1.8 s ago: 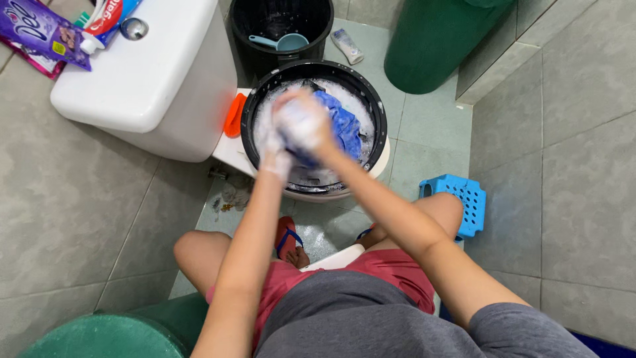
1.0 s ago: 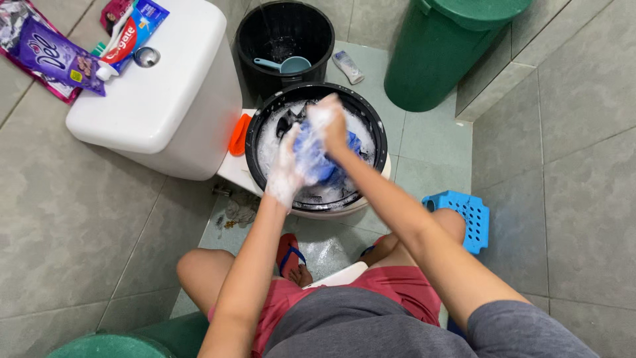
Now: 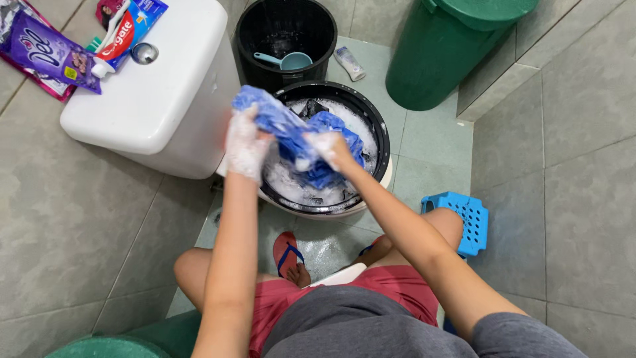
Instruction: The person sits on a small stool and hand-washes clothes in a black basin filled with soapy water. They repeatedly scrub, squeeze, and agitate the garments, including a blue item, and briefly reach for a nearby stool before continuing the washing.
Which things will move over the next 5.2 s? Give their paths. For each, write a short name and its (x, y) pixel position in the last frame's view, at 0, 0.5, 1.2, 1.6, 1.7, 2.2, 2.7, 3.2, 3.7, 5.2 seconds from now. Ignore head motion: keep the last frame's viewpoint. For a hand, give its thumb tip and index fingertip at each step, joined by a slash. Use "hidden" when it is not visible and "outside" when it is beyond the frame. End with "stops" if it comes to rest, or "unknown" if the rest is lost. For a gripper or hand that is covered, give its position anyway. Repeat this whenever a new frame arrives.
blue garment: (303, 137) (338, 154) (326, 166) (323, 154) (324, 152) (337, 161) (332, 162) (313, 147) (333, 162) (327, 138)
left hand: (257, 106)/(257, 101) (302, 141)/(313, 141) (307, 136)/(319, 140) (295, 125)/(301, 123) (289, 117)/(295, 117) (307, 137)/(316, 134) (322, 137)/(332, 140) (279, 112)/(285, 111) (308, 139)/(322, 138) (316, 137)/(321, 131)
right hand: (306, 133)/(310, 140) (303, 130)/(309, 127) (308, 118)/(311, 109) (316, 121)/(328, 125) (316, 117)/(330, 113) (314, 137)/(316, 122) (320, 107)/(333, 111) (323, 145)/(322, 134) (326, 126)/(337, 116) (312, 110)/(315, 111)

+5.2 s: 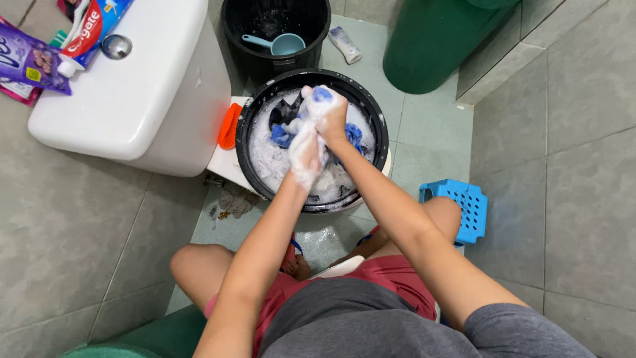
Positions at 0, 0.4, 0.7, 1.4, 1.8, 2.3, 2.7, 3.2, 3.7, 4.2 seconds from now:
blue garment: (318, 129) (320, 132) (314, 115) (298, 120) (314, 138) (307, 133) (303, 129) (306, 128) (293, 131) (294, 134)
left hand: (307, 127)/(312, 121) (296, 133)/(306, 113) (274, 88)/(293, 87) (266, 91)/(271, 87) (298, 115)/(308, 111) (265, 106)/(278, 103) (312, 131)/(307, 135) (276, 90)/(281, 90) (291, 122)/(308, 119) (298, 120)/(308, 123)
right hand: (301, 101)/(305, 101) (311, 111)/(319, 108) (336, 80)/(335, 94) (314, 119)/(319, 101) (307, 106)/(312, 95) (331, 96)/(336, 101) (309, 120)/(329, 89) (319, 123)/(321, 114) (285, 114)/(292, 119) (311, 89)/(313, 98)

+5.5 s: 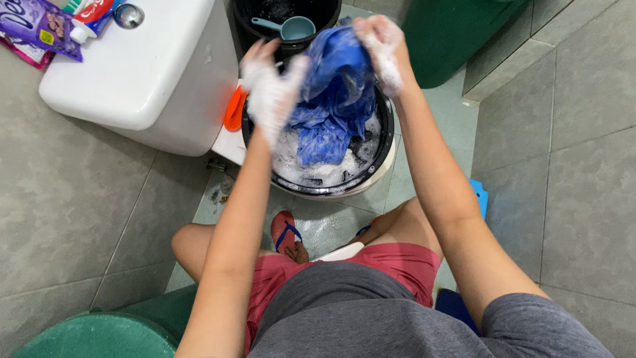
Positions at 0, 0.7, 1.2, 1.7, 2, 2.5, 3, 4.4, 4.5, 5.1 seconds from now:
blue garment: (331, 94) (326, 90) (298, 112) (313, 120) (318, 106) (296, 111) (314, 119) (314, 122) (318, 125) (327, 111)
left hand: (301, 62)/(274, 43) (254, 33)/(276, 33) (318, 96)/(323, 100) (314, 74)/(327, 74) (297, 51)/(303, 49) (311, 103)/(318, 105) (329, 106)/(334, 114) (318, 94)/(325, 95) (327, 98)/(329, 99) (310, 87)/(316, 89)
right hand: (357, 24)/(359, 35) (374, 57)/(369, 58) (322, 55)/(327, 73) (327, 55)/(338, 58) (330, 73)/(335, 75) (312, 75)/(318, 81) (326, 58)/(346, 58) (329, 85)/(338, 87) (338, 74)/(349, 73) (342, 43)/(342, 48)

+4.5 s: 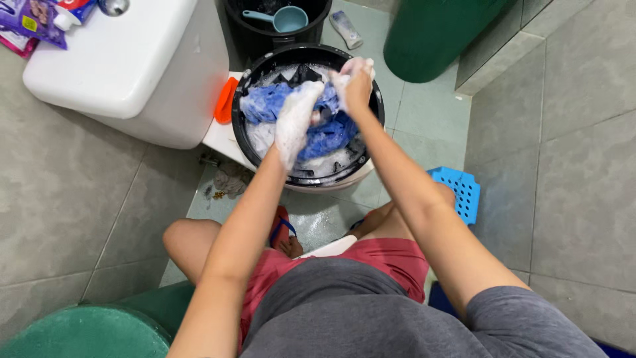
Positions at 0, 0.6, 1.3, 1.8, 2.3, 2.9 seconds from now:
blue garment: (310, 117) (318, 103) (313, 109) (306, 113) (306, 107) (314, 114)
left hand: (318, 89)/(321, 90) (300, 78)/(306, 80) (286, 94)/(303, 94) (299, 82)/(314, 82) (296, 92)/(311, 94) (289, 95)/(305, 97)
right hand: (330, 64)/(341, 63) (332, 32)/(333, 37) (276, 86)/(284, 91) (313, 72)/(317, 77) (294, 82)/(295, 78) (281, 104)/(289, 106)

